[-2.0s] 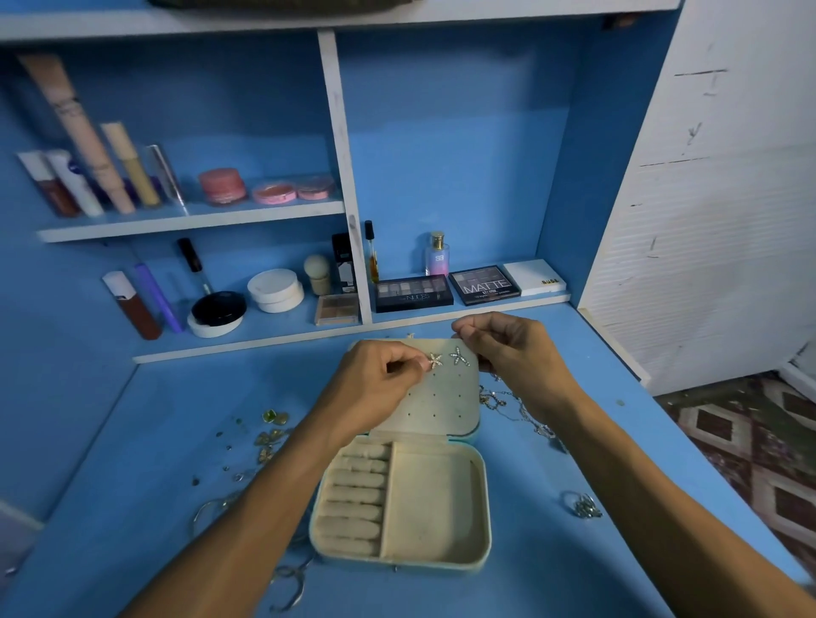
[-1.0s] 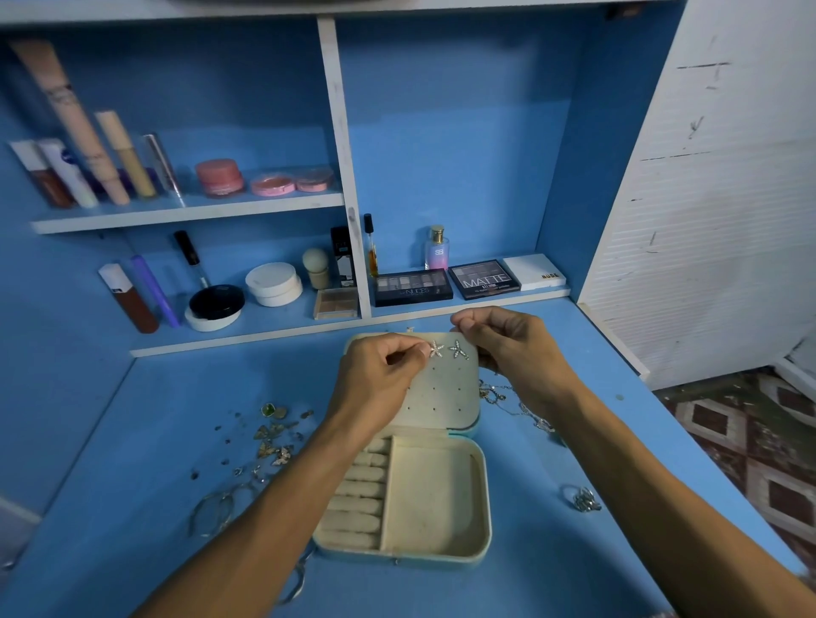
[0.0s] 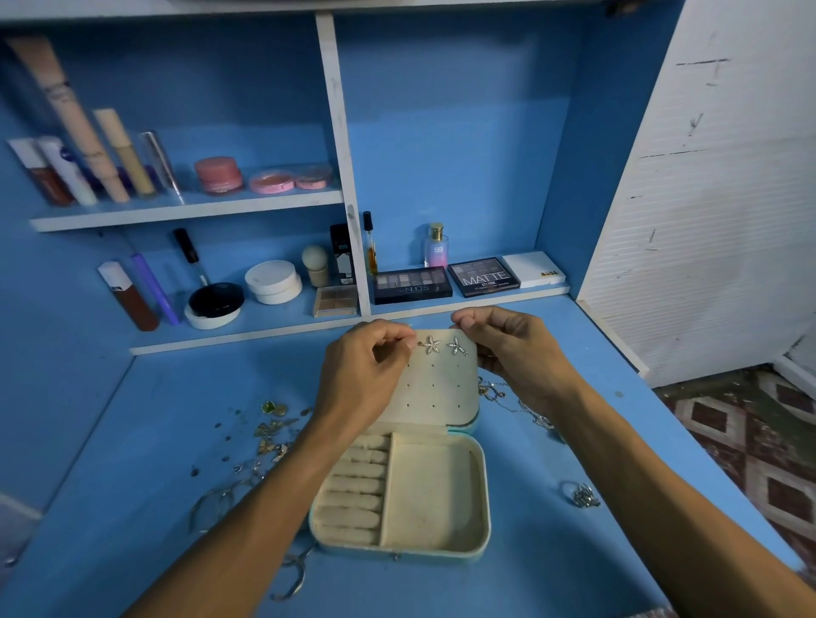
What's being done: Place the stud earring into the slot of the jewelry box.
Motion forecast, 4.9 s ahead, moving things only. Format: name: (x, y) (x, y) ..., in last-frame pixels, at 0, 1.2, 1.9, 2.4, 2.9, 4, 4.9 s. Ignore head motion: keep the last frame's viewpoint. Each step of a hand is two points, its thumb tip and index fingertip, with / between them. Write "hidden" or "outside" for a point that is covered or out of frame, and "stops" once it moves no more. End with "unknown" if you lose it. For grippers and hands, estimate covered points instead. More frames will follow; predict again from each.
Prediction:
teal jewelry box with cream earring flap: (407, 456) (405, 455) (405, 455) (407, 457) (420, 475) stops
left hand: (410, 338)/(414, 334) (423, 338)/(419, 320) (420, 344)/(420, 321) (429, 351)/(422, 329) (413, 439)/(400, 430) (403, 468)/(399, 465) (403, 466)/(399, 467)
right hand: (465, 319)/(453, 322) (464, 321)/(452, 323) (464, 328)/(451, 325) (458, 343)/(449, 338) (448, 420)/(437, 412) (437, 450)/(432, 456) (432, 467)/(430, 473)

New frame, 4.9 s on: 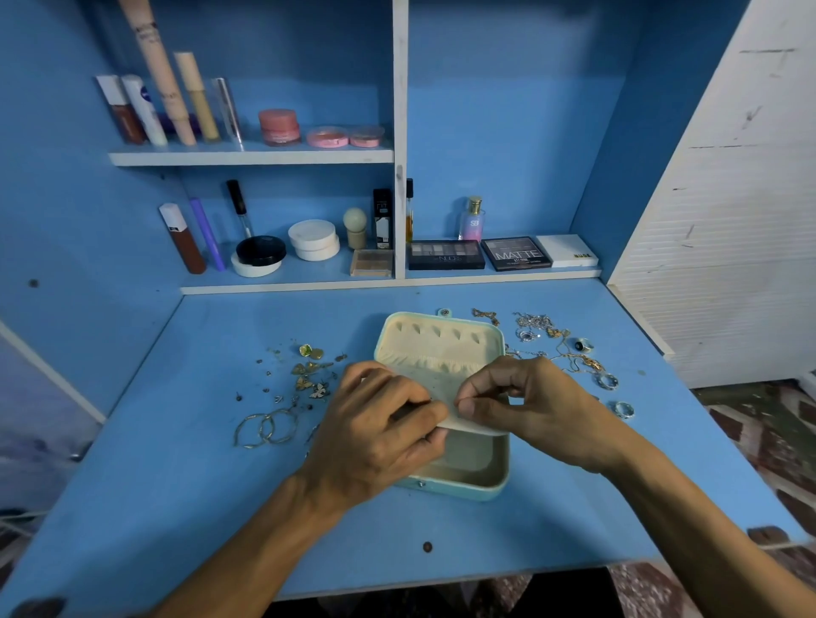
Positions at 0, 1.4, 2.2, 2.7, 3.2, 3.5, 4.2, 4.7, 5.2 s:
teal jewelry box with cream earring flap: (449, 415) (448, 415) (433, 414) (432, 404) (430, 409) (436, 409) (428, 412) stops
silver flower stud earring: hidden hidden (464, 348) (463, 324) stops
left hand: (435, 404)/(431, 406) (438, 401)/(431, 405) (451, 341)/(438, 318) (435, 300)/(433, 276) (414, 308)/(425, 303) (399, 306)/(414, 294) (268, 360)/(276, 349) (257, 359)/(265, 348) (280, 346)/(284, 346)
right hand: (463, 407)/(461, 411) (466, 407)/(459, 417) (482, 313)/(470, 331) (496, 299)/(491, 303) (495, 316)/(487, 321) (501, 317)/(490, 318) (331, 346)/(322, 347) (303, 348)/(298, 343) (320, 329)/(319, 329)

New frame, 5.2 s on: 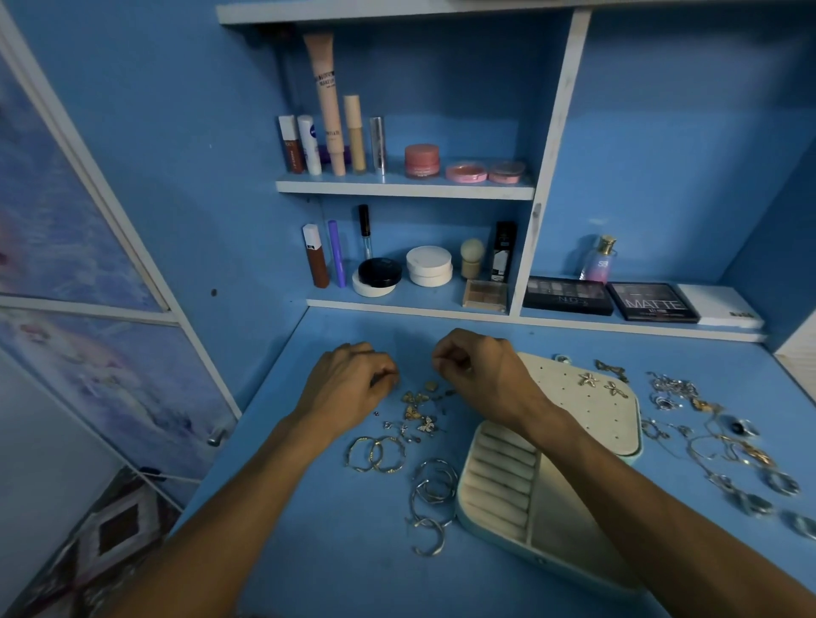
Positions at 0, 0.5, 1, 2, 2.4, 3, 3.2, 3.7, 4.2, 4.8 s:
teal jewelry box with cream earring flap: (546, 474) (546, 474) (546, 474) (546, 474) (546, 474) (551, 468) (555, 464) (564, 466) (563, 463) (573, 470)
left hand: (395, 371)/(398, 371) (396, 370)/(401, 371) (398, 375)/(403, 375) (413, 357)/(424, 356) (527, 346)/(516, 353) (572, 355)/(551, 362) (574, 344)/(559, 351) (576, 328)/(566, 332) (579, 328)/(566, 329) (584, 333)/(586, 333)
right hand: (438, 362)/(437, 361) (453, 368)/(450, 367) (455, 370)/(453, 369) (474, 371)/(464, 364) (567, 373)/(563, 368) (606, 385)/(595, 378) (593, 380)/(587, 372) (583, 365)/(577, 350) (586, 365)/(579, 354) (585, 376)/(599, 340)

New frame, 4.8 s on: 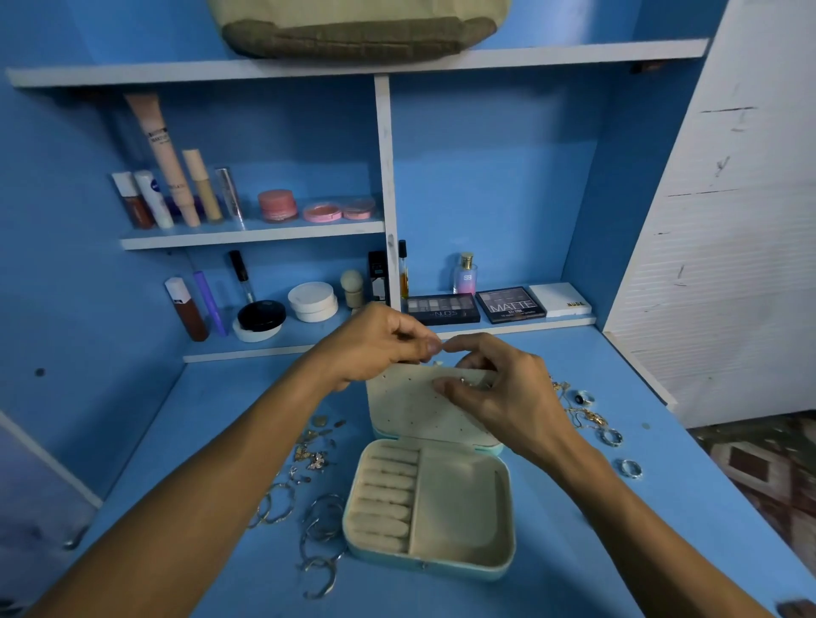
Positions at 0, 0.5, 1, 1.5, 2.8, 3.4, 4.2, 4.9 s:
teal jewelry box with cream earring flap: (431, 471) (433, 473) (433, 469) (433, 468) (434, 465) (433, 468) (438, 491) (437, 493)
left hand: (436, 345)/(440, 344) (434, 363)/(435, 348) (444, 345)/(437, 342) (445, 340)/(437, 337) (437, 381)/(434, 347) (441, 389)/(429, 372) (421, 463)/(404, 447) (411, 467)/(402, 455)
right hand: (438, 384)/(443, 350) (433, 395)/(441, 368) (437, 376)/(437, 354) (453, 330)/(439, 352) (446, 354)/(435, 361) (459, 375)/(439, 376) (438, 450)/(429, 460) (425, 469)/(420, 481)

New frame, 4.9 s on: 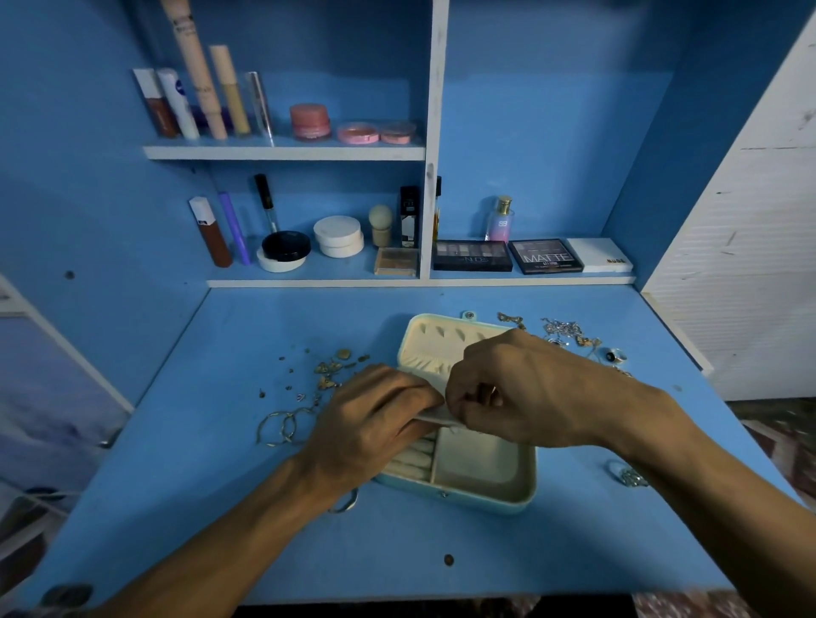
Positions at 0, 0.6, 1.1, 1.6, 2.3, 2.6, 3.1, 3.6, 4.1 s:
right hand: (456, 405)/(450, 416) (462, 411)/(458, 420) (452, 422)/(453, 425) (463, 424)/(463, 425) (465, 432)/(463, 433) (429, 393)/(432, 400) (322, 339)/(315, 339) (312, 349)/(315, 347) (355, 342)/(344, 342)

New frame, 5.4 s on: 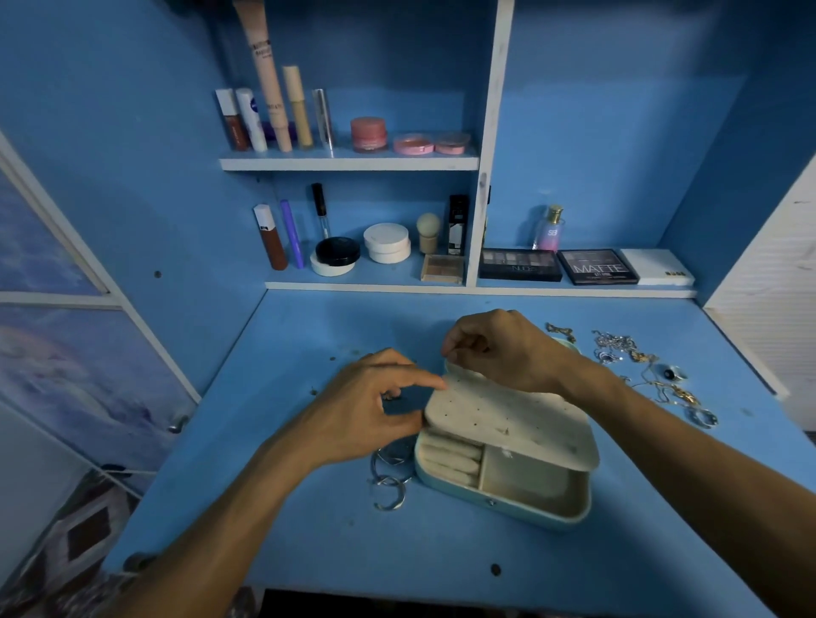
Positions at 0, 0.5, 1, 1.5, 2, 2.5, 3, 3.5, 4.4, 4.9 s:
teal jewelry box with cream earring flap: (506, 443) (511, 421) (507, 423) (505, 425) (505, 425) (505, 425) (505, 425) (505, 425) (503, 423) (513, 414)
green gem stud earring: (394, 357) (394, 357) (394, 357) (394, 357) (416, 346) (441, 335) (467, 322) (497, 334) (495, 333) (507, 319)
left hand: (428, 417)/(447, 385) (458, 327)/(453, 341) (463, 326)/(457, 340) (380, 318)/(385, 323) (395, 353)/(396, 353) (395, 325)/(394, 333) (459, 311)/(469, 310) (493, 336)/(498, 330) (486, 332)/(490, 323) (494, 321)/(501, 315)
right hand: (455, 353)/(445, 356) (521, 320)/(509, 316) (542, 307)/(528, 309) (517, 311)/(501, 306) (442, 337)/(428, 332) (455, 331)/(444, 330) (507, 327)/(493, 324) (549, 339)/(533, 338) (531, 313)/(517, 316) (529, 282)/(523, 285)

